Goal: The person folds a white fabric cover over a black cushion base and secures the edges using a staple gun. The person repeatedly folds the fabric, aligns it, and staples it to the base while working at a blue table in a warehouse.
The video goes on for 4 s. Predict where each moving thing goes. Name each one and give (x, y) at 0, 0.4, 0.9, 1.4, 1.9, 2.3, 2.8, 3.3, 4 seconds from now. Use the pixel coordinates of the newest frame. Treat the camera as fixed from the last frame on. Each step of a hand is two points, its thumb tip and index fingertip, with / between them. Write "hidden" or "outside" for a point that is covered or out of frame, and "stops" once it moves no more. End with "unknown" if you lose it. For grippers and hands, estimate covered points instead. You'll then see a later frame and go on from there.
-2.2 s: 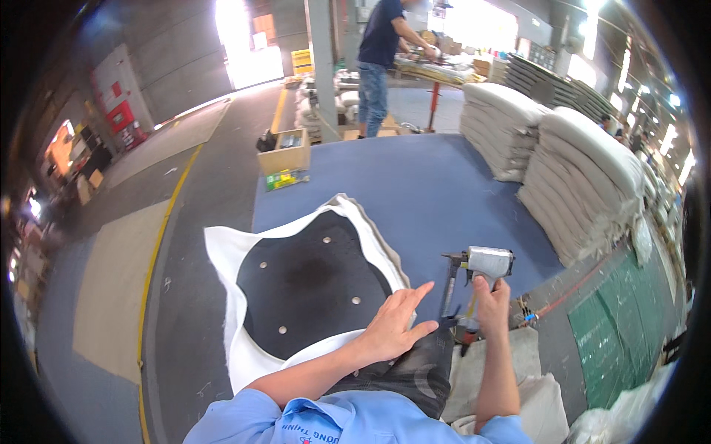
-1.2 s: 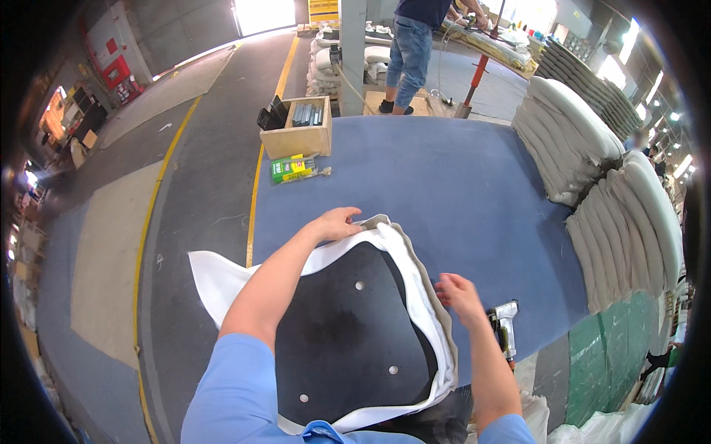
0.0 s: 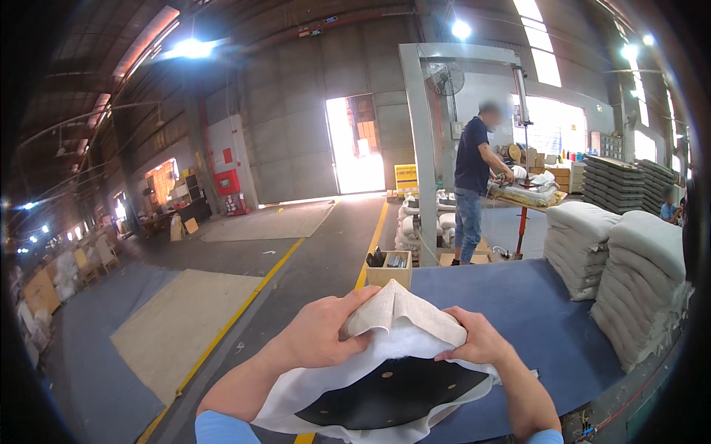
black cushion base with white fabric cover: (383, 366) (390, 367) (405, 366) (402, 360) (404, 359) (407, 357) (407, 360) (410, 360) (400, 363)
left hand: (363, 336)/(372, 289) (380, 325)/(395, 279) (406, 297)/(416, 279) (389, 266)/(397, 276) (417, 285)/(420, 279) (420, 280)/(419, 278) (422, 287)/(421, 283) (421, 289)/(424, 283) (406, 317)/(409, 306)
right hand: (438, 357)/(441, 313) (435, 355)/(440, 290) (436, 296)/(429, 283) (436, 270)/(429, 277) (435, 274)/(432, 274) (427, 295)/(428, 277) (430, 308)/(432, 283) (437, 305)/(436, 288) (424, 313)/(421, 305)

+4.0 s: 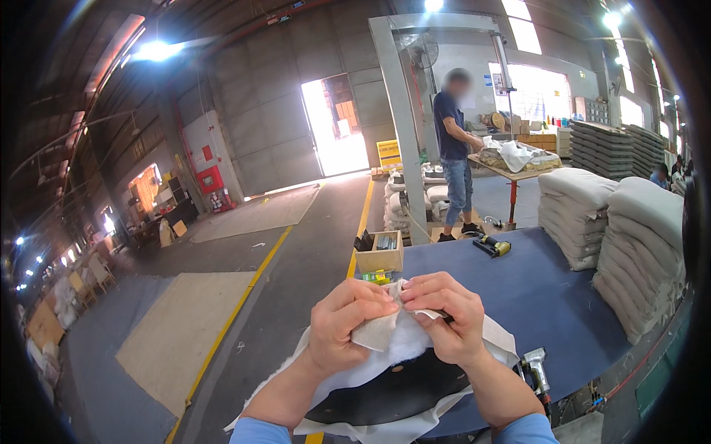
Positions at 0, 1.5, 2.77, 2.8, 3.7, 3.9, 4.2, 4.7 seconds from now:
black cushion base with white fabric cover: (391, 370) (381, 366) (379, 362) (379, 362) (379, 366) (381, 367) (383, 363) (388, 359)
left hand: (393, 319)/(395, 309) (370, 316)/(378, 293) (374, 303)/(374, 295) (374, 304)/(374, 295) (375, 328)/(373, 319) (376, 328)/(374, 320) (368, 324)/(378, 308) (391, 283)/(397, 277)
right hand: (414, 313)/(409, 306) (400, 306)/(392, 295) (402, 313)/(391, 301) (403, 313)/(392, 302) (404, 319)/(393, 316) (400, 321)/(395, 323) (401, 325)/(398, 325) (407, 311)/(402, 311)

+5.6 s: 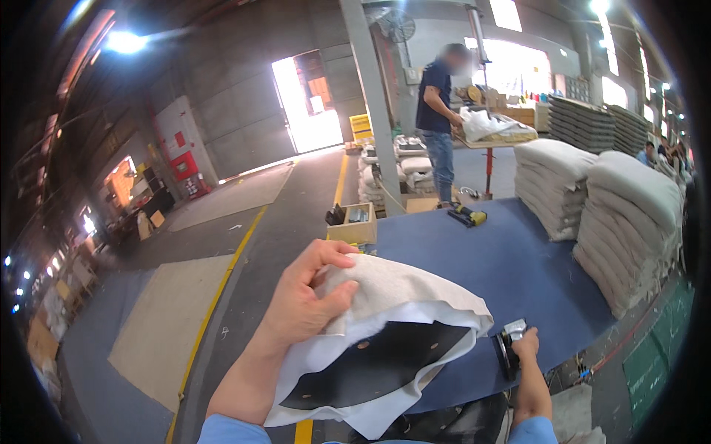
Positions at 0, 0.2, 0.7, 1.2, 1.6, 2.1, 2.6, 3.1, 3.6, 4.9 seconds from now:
black cushion base with white fabric cover: (375, 344) (360, 352) (368, 360) (361, 371) (370, 375) (351, 360) (327, 360) (284, 297) (325, 318) (363, 308)
silver pneumatic staple gun: (511, 342) (524, 335) (505, 343) (459, 374) (474, 390) (518, 323) (507, 368) stops
left hand: (349, 289)/(349, 264) (345, 301)/(341, 273) (381, 299)/(383, 267) (389, 303)/(399, 268) (399, 305)/(402, 263) (253, 329)/(259, 288) (202, 341)/(196, 298) (65, 325)/(59, 276) (133, 310)/(133, 265) (338, 298)/(345, 250)
right hand: (518, 344)/(531, 333) (521, 338)/(528, 330) (482, 374)/(489, 318) (424, 374)/(446, 311) (419, 371)/(444, 307) (511, 332)/(521, 302) (436, 354)/(441, 315) (422, 247)/(423, 208) (446, 235)/(446, 218) (375, 270)/(371, 293)

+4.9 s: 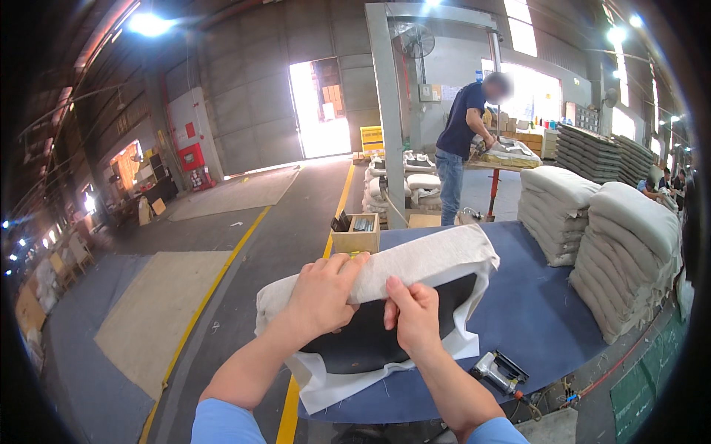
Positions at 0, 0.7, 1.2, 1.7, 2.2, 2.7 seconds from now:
silver pneumatic staple gun: (498, 373) (498, 373) (498, 372) (503, 362) (410, 320) (400, 314)
left hand: (350, 299)/(363, 254) (389, 286)/(384, 250) (359, 285)/(357, 249) (366, 284)/(363, 250) (375, 288)/(377, 248) (375, 289)/(378, 248)
right hand: (392, 275)/(385, 297) (381, 291)/(373, 308) (488, 367)/(496, 360) (494, 369)/(501, 354) (401, 336)/(416, 290) (387, 326)/(403, 283)

